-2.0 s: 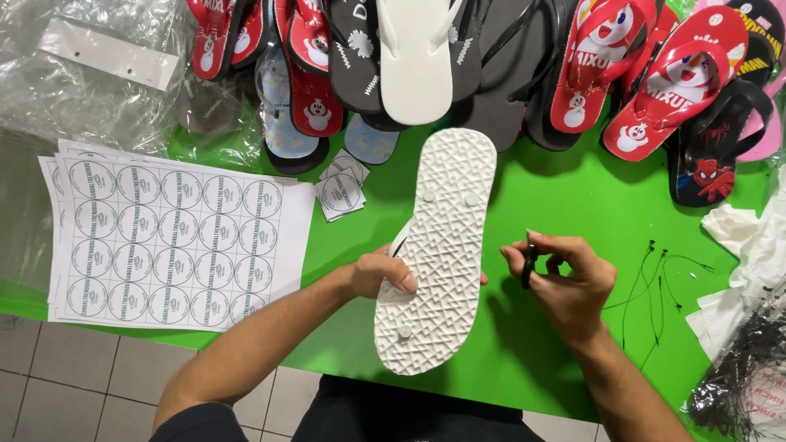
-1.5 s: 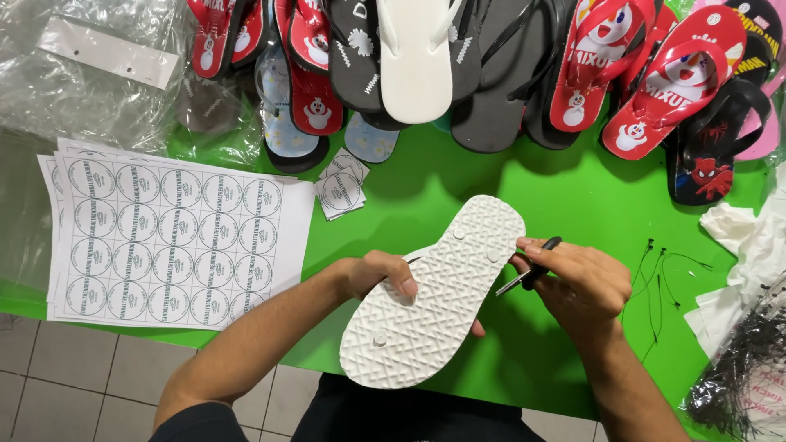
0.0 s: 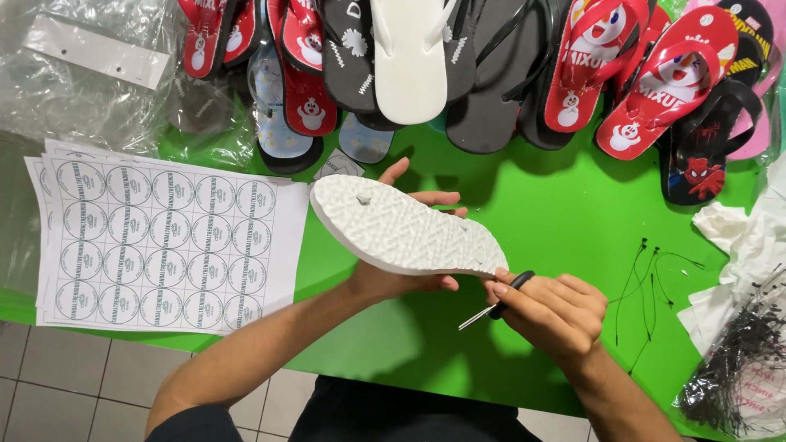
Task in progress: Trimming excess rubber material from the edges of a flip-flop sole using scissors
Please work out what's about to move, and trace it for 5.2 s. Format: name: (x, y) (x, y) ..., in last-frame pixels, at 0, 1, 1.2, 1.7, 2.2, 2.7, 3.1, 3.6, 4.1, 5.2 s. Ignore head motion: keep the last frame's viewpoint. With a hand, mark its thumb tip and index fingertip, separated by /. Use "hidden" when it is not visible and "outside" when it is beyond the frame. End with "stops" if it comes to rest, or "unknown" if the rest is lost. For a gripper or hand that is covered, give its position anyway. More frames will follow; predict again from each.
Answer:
white flip-flop with textured sole: (408, 231) (370, 207) (370, 206) (370, 208) (375, 217) (371, 216) (371, 218) (375, 219) (379, 227) (383, 228)
small black-handled scissors: (497, 304) (500, 267) (499, 269) (501, 273) (499, 277) (494, 278) stops
left hand: (455, 290)/(406, 160) (413, 250)/(403, 185) (413, 247)/(405, 186) (414, 249)/(402, 188) (426, 265)/(408, 199) (427, 267)/(407, 201) (425, 268)/(405, 200) (429, 270)/(407, 200) (434, 280)/(413, 207) (438, 284)/(419, 212)
right hand: (501, 287)/(493, 291) (487, 266)/(502, 247) (492, 268)/(501, 250) (496, 268)/(504, 255) (498, 268)/(497, 262) (497, 271)/(496, 262) (488, 275)/(495, 260) (493, 275)/(497, 264) (494, 277)/(493, 268) (480, 281)/(493, 266)

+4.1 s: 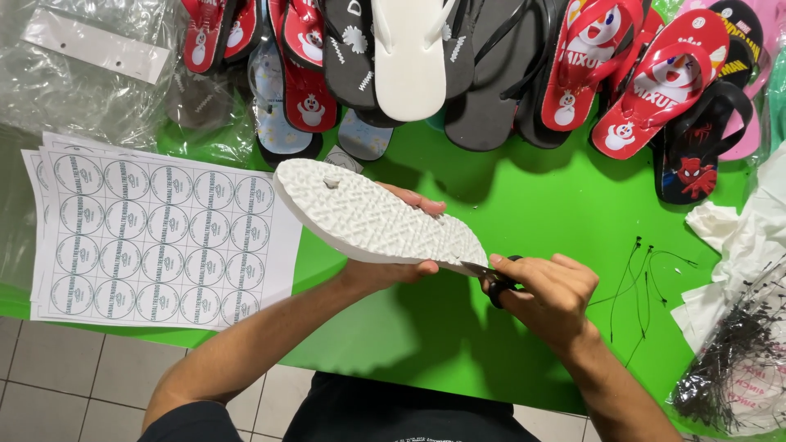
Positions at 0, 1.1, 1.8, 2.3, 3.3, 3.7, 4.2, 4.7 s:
left hand: (433, 273)/(412, 200) (437, 277)/(418, 206) (434, 276)/(417, 205) (433, 284)/(423, 209) stops
right hand: (491, 271)/(491, 262) (478, 275)/(491, 260) (477, 277)/(492, 261) (482, 277)/(491, 265) (475, 280)/(489, 261) (487, 275)/(485, 266) (476, 280)/(489, 264) (480, 280)/(492, 269)

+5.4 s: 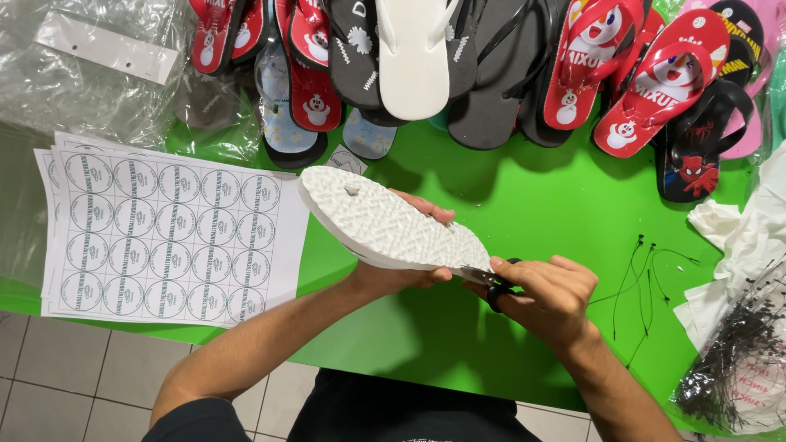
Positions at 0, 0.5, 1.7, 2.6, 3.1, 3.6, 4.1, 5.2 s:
white flip-flop with textured sole: (393, 227) (396, 228) (399, 230) (400, 233) stops

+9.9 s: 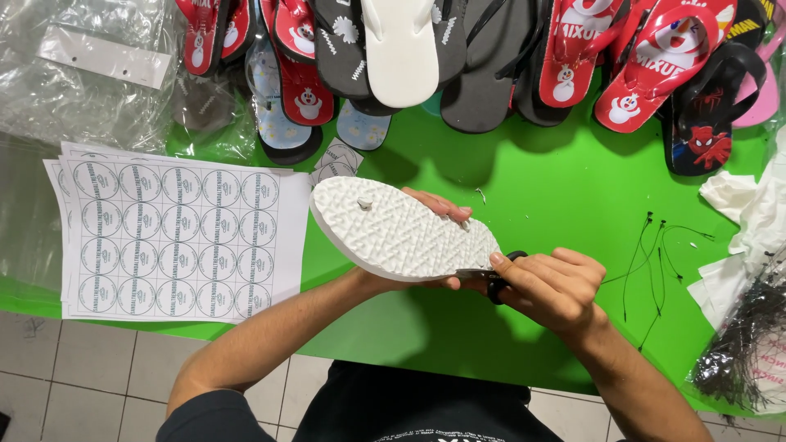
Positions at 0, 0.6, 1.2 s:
left hand: (456, 291)/(437, 210) (456, 295)/(441, 210) (440, 302)/(442, 212)

